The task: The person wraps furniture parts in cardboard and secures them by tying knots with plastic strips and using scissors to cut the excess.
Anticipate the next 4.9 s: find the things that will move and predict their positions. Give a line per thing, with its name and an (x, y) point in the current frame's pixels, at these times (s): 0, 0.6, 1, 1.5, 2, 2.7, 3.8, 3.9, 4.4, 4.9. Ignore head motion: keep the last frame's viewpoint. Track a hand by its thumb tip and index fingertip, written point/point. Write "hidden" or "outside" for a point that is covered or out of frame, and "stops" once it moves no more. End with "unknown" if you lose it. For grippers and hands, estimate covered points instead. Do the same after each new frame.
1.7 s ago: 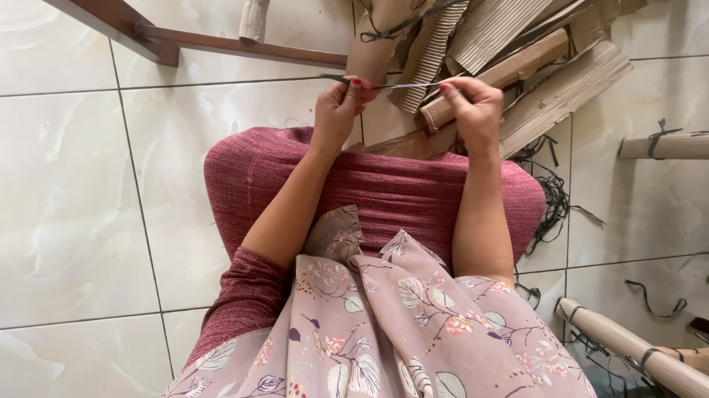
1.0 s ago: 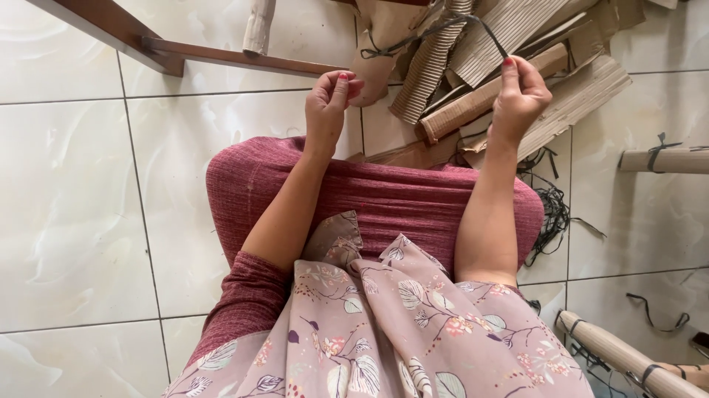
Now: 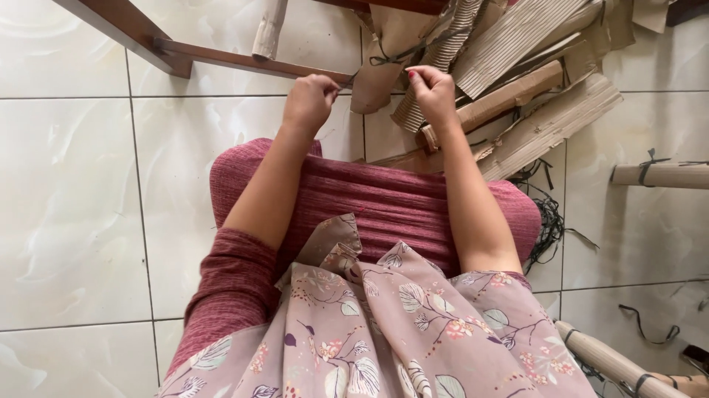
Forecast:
black plastic strip: (377, 66) (379, 99) (377, 101) (366, 107) (362, 101) (369, 101) (369, 93) (372, 90) stops
left hand: (334, 92)/(338, 91) (380, 109)/(391, 111) (382, 110)/(383, 111) (366, 97)/(371, 90) (348, 73)/(363, 82) (366, 110)/(362, 110) (336, 95)/(347, 102) (324, 96)/(343, 101) (341, 97)/(352, 90) (377, 92)/(377, 99)
right hand: (410, 74)/(403, 72) (380, 129)/(380, 128) (380, 114)/(389, 105) (369, 114)/(374, 112) (364, 114)/(365, 112) (373, 110)/(370, 107) (395, 100)/(390, 99) (406, 91)/(402, 93) (401, 74)/(401, 77) (405, 75)/(405, 78)

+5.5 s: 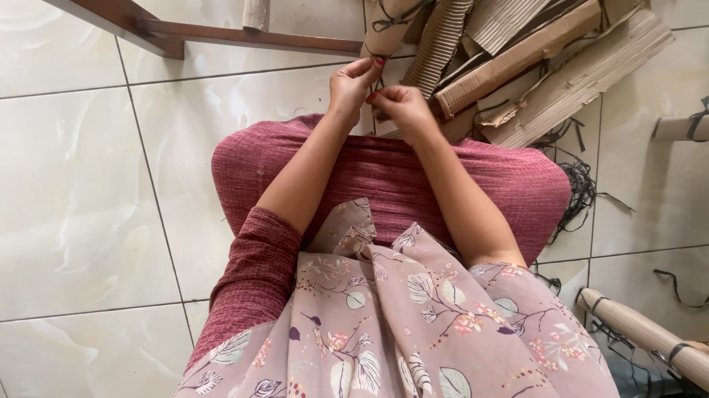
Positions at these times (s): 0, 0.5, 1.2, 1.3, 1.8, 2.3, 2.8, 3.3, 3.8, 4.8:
left hand: (383, 63)/(378, 58) (386, 63)/(386, 62) (380, 60)/(382, 63) (380, 59)/(381, 63) (380, 63)/(383, 71) (387, 62)/(384, 70) (379, 64)/(375, 62) (371, 62)/(375, 66) (366, 95)/(346, 74) (553, 235)/(576, 238)
right hand: (372, 98)/(371, 103) (412, 81)/(431, 55) (383, 72)/(385, 71) (384, 71)/(388, 71) (382, 65)/(383, 66) (383, 61)/(383, 60) (388, 61)/(397, 53) (388, 67)/(396, 58) (404, 114)/(408, 93) (514, 244)/(538, 236)

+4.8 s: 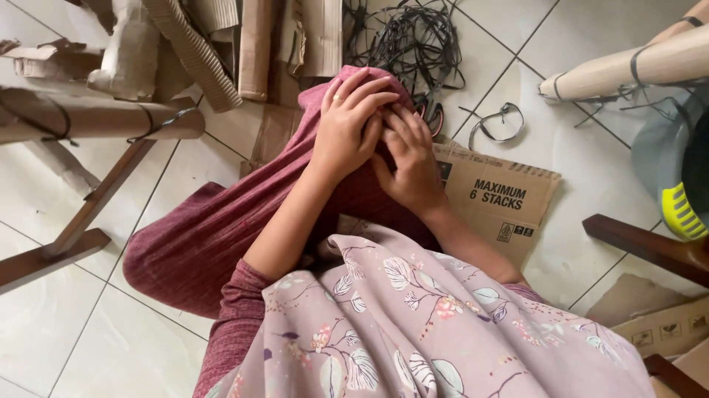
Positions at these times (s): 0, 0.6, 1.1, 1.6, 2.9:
black plastic strip: hidden hidden hidden (377, 22) (185, 114)
left hand: (377, 114)/(394, 97) (375, 59)/(381, 49) (363, 43)/(371, 33) (357, 51)/(363, 24) (141, 187)/(151, 184)
right hand: (369, 148)/(374, 125) (375, 6)/(372, 6) (374, 7)/(376, 7) (377, 15)/(375, 16) (246, 57)/(235, 54)

